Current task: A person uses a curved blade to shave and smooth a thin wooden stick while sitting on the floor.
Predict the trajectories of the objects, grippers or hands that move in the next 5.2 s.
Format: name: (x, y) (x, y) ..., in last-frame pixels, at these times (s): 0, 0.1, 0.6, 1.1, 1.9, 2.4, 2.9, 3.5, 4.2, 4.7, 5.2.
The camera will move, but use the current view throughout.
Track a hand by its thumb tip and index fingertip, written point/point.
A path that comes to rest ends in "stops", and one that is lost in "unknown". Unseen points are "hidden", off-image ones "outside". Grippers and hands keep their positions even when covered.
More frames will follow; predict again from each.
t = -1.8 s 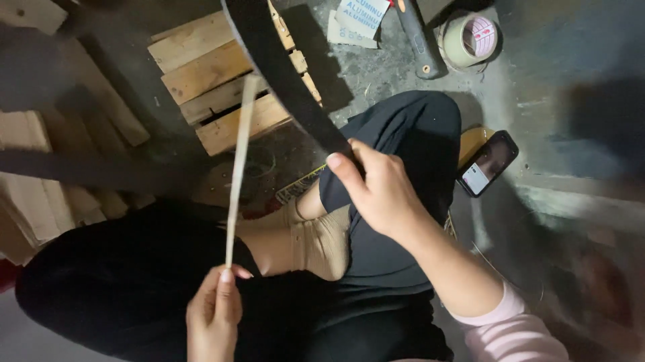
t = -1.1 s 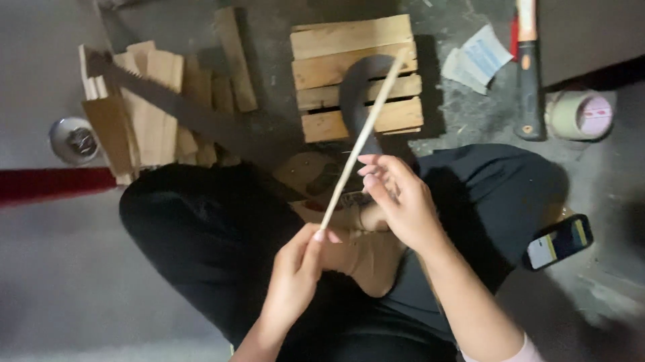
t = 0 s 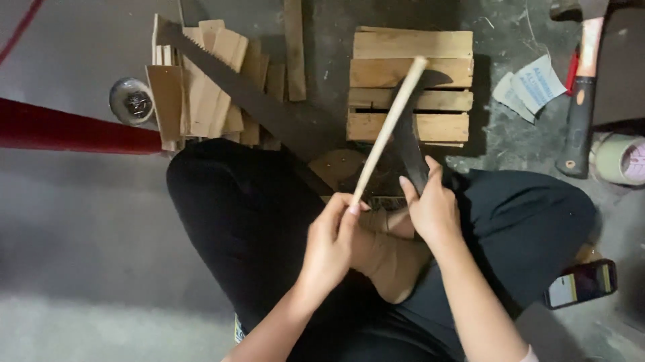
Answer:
curved billhook with wooden handle: (415, 169) (425, 168) (378, 221) (377, 231) (398, 220) (392, 215) (417, 134) (430, 163) stops
thin pale wooden stick: (363, 183) (340, 181) (374, 193) (367, 194) (389, 199) (357, 194) (306, 195) (378, 194) (353, 200) (356, 195) (354, 194)
left hand: (355, 207)/(365, 207) (336, 201)/(351, 201) (358, 226)/(369, 236) (350, 226)/(361, 230) (371, 220)/(378, 240) (326, 239)/(331, 257) (297, 224)/(314, 236) (359, 221)/(365, 236) (346, 219)/(361, 224) (347, 214)/(361, 212) (344, 212)/(354, 228)
right hand: (405, 179)/(427, 161) (413, 175)/(429, 168) (380, 240)/(394, 216) (375, 245)/(402, 227) (389, 237)/(411, 215) (399, 223)/(425, 212) (408, 138)/(429, 151) (381, 203)/(388, 204) (575, 286)/(586, 260) (372, 218)/(373, 183) (399, 188)/(398, 186)

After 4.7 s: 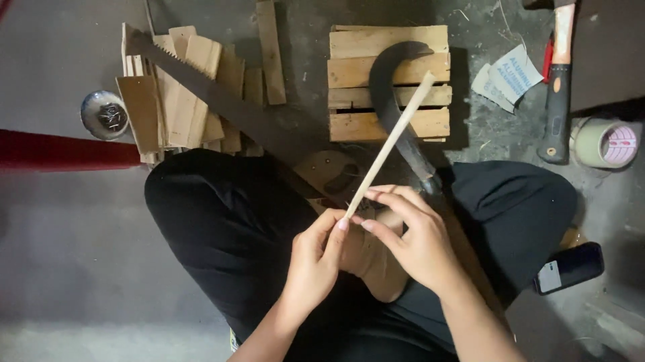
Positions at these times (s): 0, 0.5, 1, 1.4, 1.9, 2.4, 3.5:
thin pale wooden stick: (354, 204) (351, 203) (353, 204) (363, 205) (377, 223) (369, 217) (376, 217)
left hand: (344, 223)/(359, 221) (342, 221)/(351, 237) (342, 226)/(350, 224) (348, 226)/(354, 221) (357, 243)/(369, 246) (353, 238)/(362, 238) (359, 241)/(365, 239)
right hand: (369, 227)/(370, 191) (396, 196)/(395, 195) (466, 190)/(471, 185) (583, 322)/(592, 321) (411, 209)/(415, 203) (506, 219)/(501, 216) (524, 223)/(575, 205)

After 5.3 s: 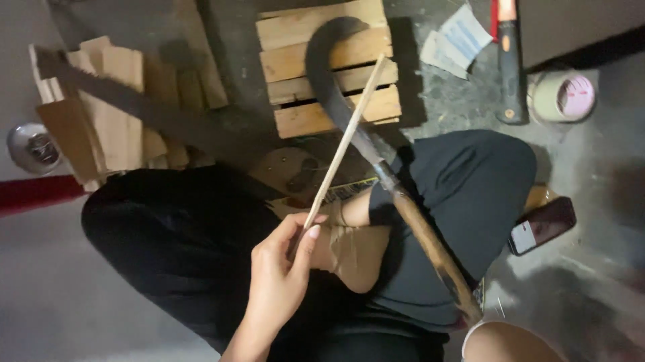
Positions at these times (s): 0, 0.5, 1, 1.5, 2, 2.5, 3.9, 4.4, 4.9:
curved billhook with wooden handle: (374, 159) (374, 159) (374, 159) (374, 159) (381, 146) (352, 245) (492, 121) (349, 163) (353, 176)
thin pale wooden stick: (316, 206) (299, 204) (295, 203) (279, 203) (260, 201) (285, 194) (261, 235) (276, 219) (299, 221)
left hand: (315, 234)/(324, 220) (301, 230)/(308, 206) (289, 226)/(302, 199) (279, 225)/(286, 201) (259, 223)/(267, 204) (278, 228)/(286, 207) (251, 265)/(264, 249) (271, 241)/(276, 224) (287, 240)/(295, 219)

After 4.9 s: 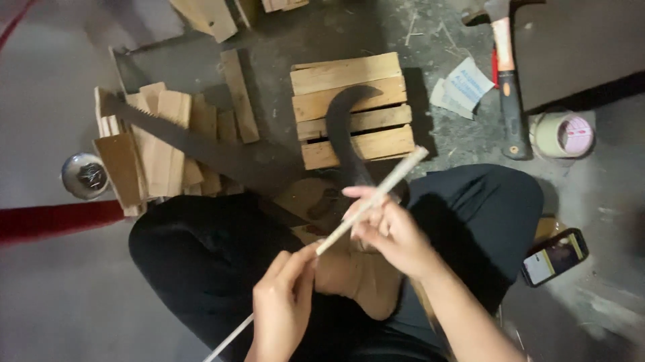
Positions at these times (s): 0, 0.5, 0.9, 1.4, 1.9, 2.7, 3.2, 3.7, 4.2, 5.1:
curved billhook with wooden handle: (363, 191) (363, 191) (363, 191) (363, 191) (363, 191) (376, 155) (373, 151) stops
thin pale wooden stick: (322, 248) (411, 162) (465, 31) (461, 58) stops
hand saw with wooden handle: (227, 161) (227, 161) (227, 161) (227, 161) (227, 161) (231, 170) (235, 164) (251, 81) (463, 52) (477, 40)
sandpaper pieces with blue print: (462, 87) (462, 87) (462, 87) (462, 87) (462, 87) (462, 87) (462, 87) (462, 87) (462, 87) (450, 97)
left hand: (311, 267)/(319, 247) (352, 270)/(344, 228) (245, 252)/(208, 221) (230, 232)/(191, 209) (276, 206)/(239, 186) (274, 193)/(255, 201) (262, 189)/(260, 194) (297, 179)/(293, 186) (464, 106)/(453, 100) (428, 85)/(430, 92)
right hand: (358, 225)/(352, 192) (481, 181)/(477, 177) (522, 92)/(510, 88) (444, 140)/(451, 126) (381, 199)/(396, 184) (370, 177)/(388, 155) (368, 171)/(388, 149) (335, 253)/(345, 213) (486, 178)/(495, 180) (487, 138)/(500, 141)

